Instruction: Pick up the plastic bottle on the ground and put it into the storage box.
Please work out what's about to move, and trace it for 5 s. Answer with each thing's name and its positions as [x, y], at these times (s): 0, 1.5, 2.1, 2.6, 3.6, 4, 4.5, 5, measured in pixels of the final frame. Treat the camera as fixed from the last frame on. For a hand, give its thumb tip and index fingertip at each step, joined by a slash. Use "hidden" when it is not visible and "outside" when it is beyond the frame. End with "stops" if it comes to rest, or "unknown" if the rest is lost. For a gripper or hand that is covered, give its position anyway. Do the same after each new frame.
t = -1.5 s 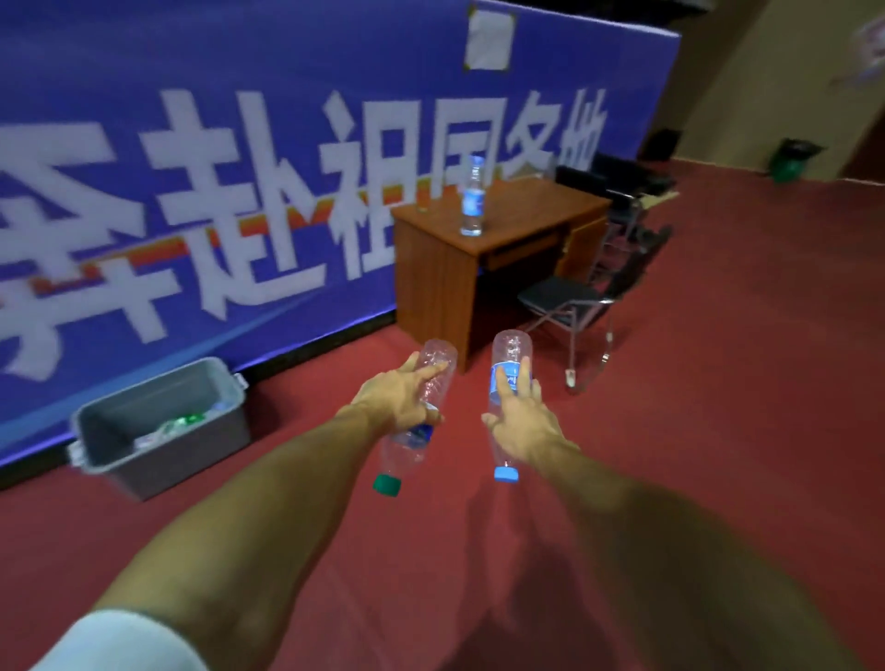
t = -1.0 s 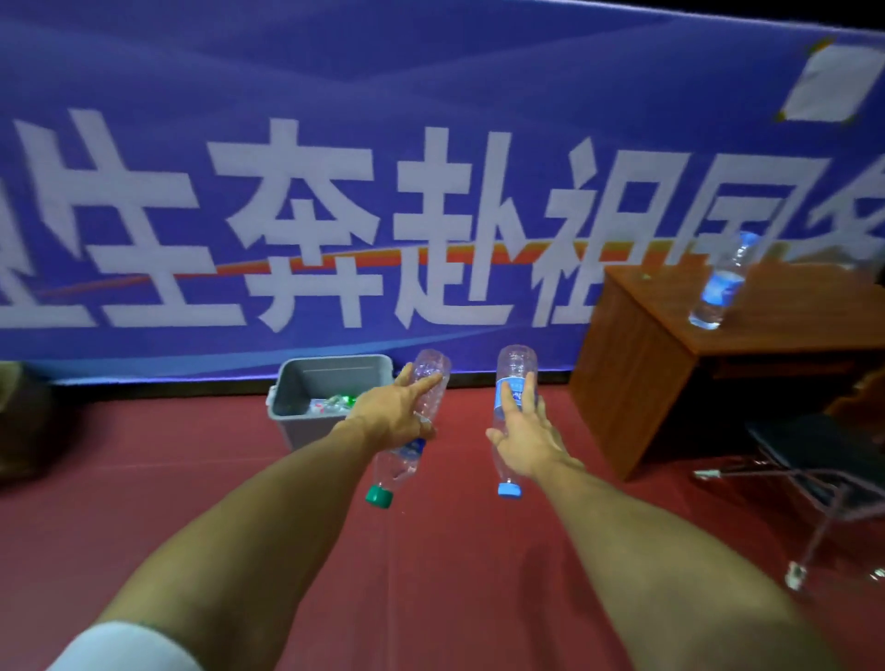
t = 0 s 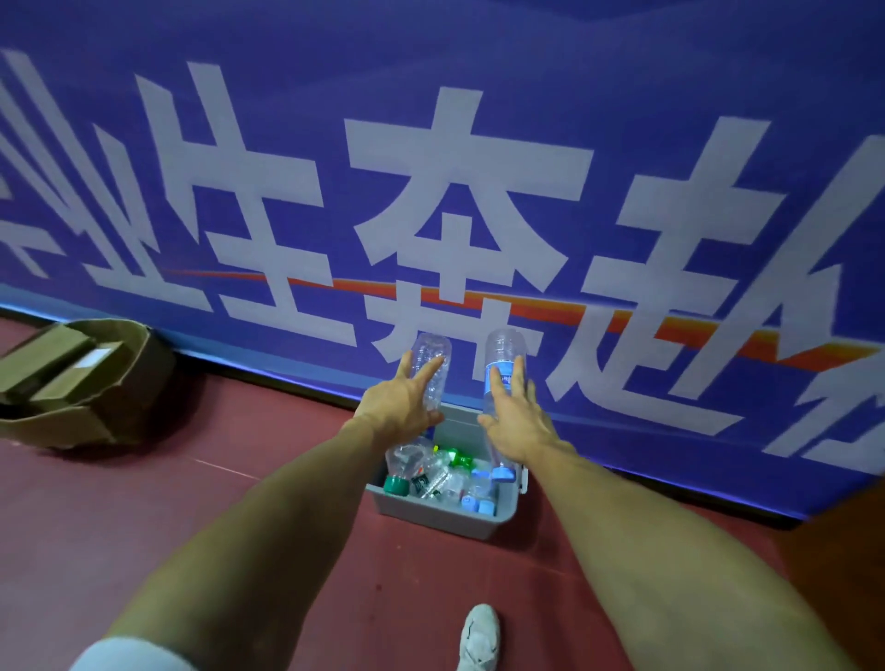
clear bottle with green cap and dark blue label: [416, 411] [407, 452] [407, 452] hidden hidden hidden hidden hidden
clear bottle with blue cap and light blue label: [503, 401] [447, 464] [447, 464] hidden hidden hidden hidden hidden
left hand: [441, 408]/[436, 350] [413, 324]/[416, 295] [497, 341]/[508, 306] [685, 443]/[736, 405] unknown
right hand: [482, 410]/[493, 361] [440, 339]/[458, 309] [533, 371]/[565, 339] [703, 527]/[797, 520] unknown

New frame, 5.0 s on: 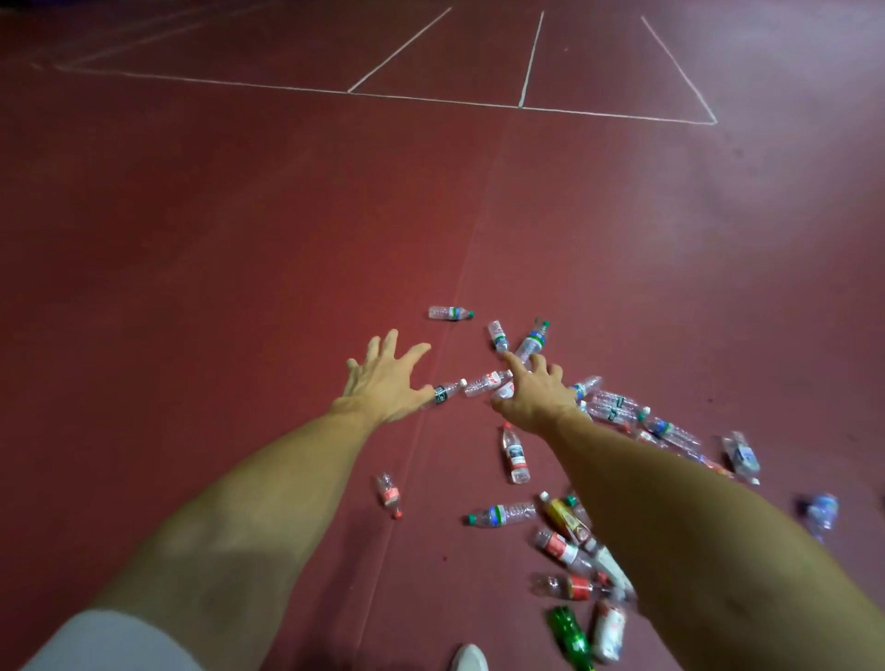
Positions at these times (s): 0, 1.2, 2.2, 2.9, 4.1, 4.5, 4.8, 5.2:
left hand: [429, 381]/[424, 337] [496, 208]/[492, 192] [489, 292]/[490, 278] [488, 387]/[496, 369] [482, 375]/[491, 359] stops
right hand: [492, 394]/[505, 348] [517, 228]/[527, 213] [502, 306]/[512, 293] [501, 373]/[515, 364] [499, 343]/[509, 333] [506, 350]/[513, 340] [510, 358]/[515, 347] [499, 356]/[511, 356]

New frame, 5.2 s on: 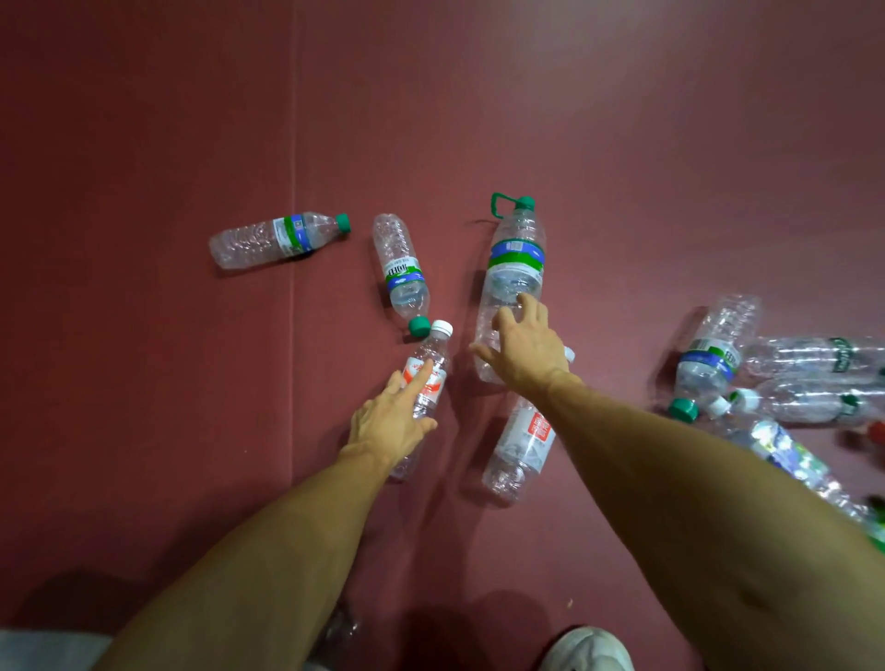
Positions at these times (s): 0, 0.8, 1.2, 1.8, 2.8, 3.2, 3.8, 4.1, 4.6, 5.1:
white-capped bottle with orange and white label: [419, 393] [415, 394] [413, 395] [417, 275] hidden hidden hidden hidden hidden hidden
large clear bottle with green cap and handle: [510, 288] [497, 334] [491, 337] [571, 243] hidden hidden hidden hidden hidden hidden
left hand: [434, 420]/[427, 358] [432, 420]/[425, 359] [433, 420]/[425, 358] [452, 316]/[451, 210] unknown
right hand: [473, 342]/[502, 324] [476, 367]/[495, 309] [462, 373]/[482, 298] [530, 294]/[559, 177] unknown

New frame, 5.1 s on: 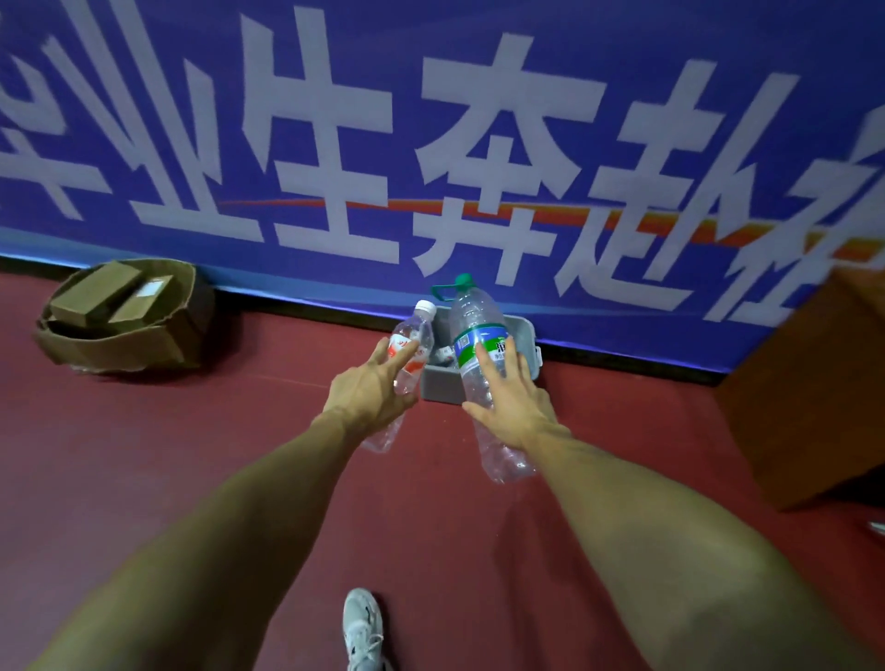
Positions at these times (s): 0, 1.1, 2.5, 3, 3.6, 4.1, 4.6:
white-capped bottle with orange and white label: [401, 372] [486, 294] [498, 274] hidden hidden hidden hidden
large clear bottle with green cap and handle: [488, 378] [516, 302] [517, 270] hidden hidden hidden hidden
left hand: [420, 385]/[417, 330] [492, 306]/[488, 286] [458, 235]/[445, 219] [350, 295]/[311, 281] outside unknown
right hand: [465, 394]/[480, 334] [506, 307]/[514, 286] [482, 238]/[477, 219] [365, 274]/[341, 255] outside unknown

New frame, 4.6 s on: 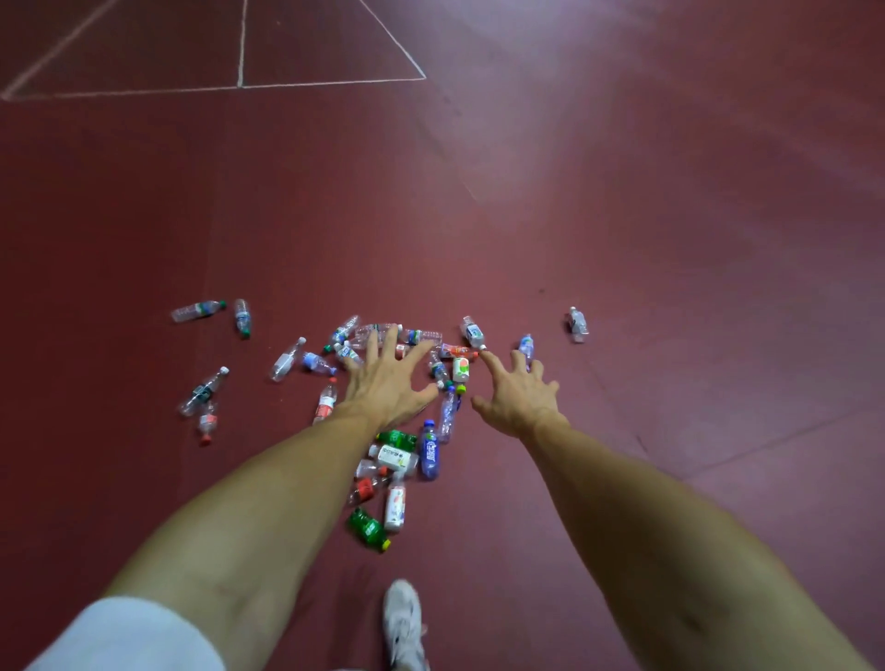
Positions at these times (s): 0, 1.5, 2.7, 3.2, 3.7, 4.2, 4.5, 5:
small white-capped bottle with blue and white label: [577, 324] [577, 324] [577, 324] [581, 323] [573, 325] [543, 332] stops
left hand: [435, 380]/[430, 335] [511, 213]/[501, 197] [540, 343]/[536, 327] [537, 339]/[534, 325] [538, 339]/[535, 326] [519, 345]/[517, 332] stops
right hand: [476, 392]/[484, 350] [528, 227]/[528, 205] [556, 337]/[561, 324] [564, 335]/[570, 322] [568, 332]/[567, 320] [538, 339]/[538, 327] stops

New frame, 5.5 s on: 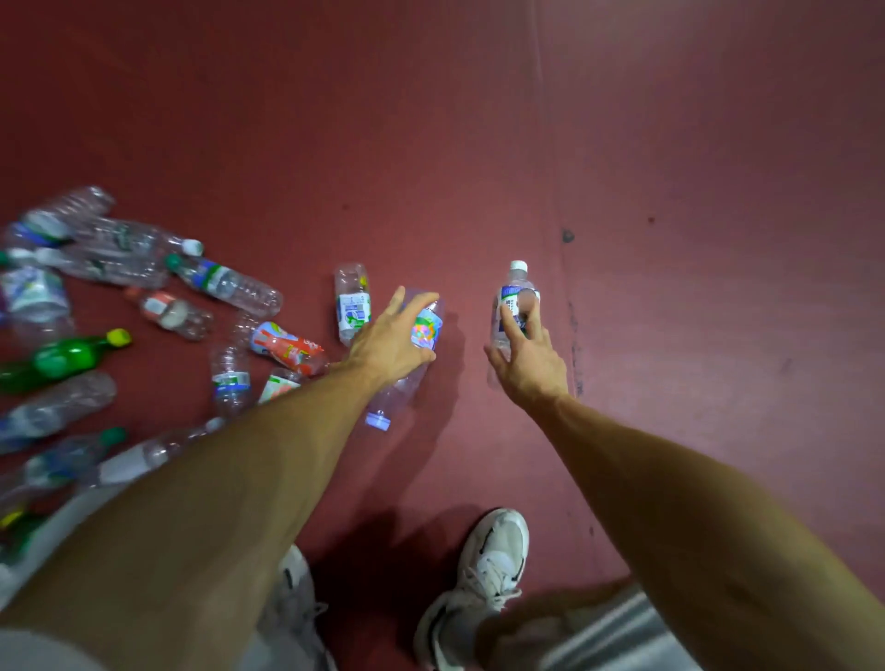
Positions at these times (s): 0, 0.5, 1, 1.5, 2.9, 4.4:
small white-capped bottle with blue and white label: [514, 318] outside hidden hidden hidden hidden

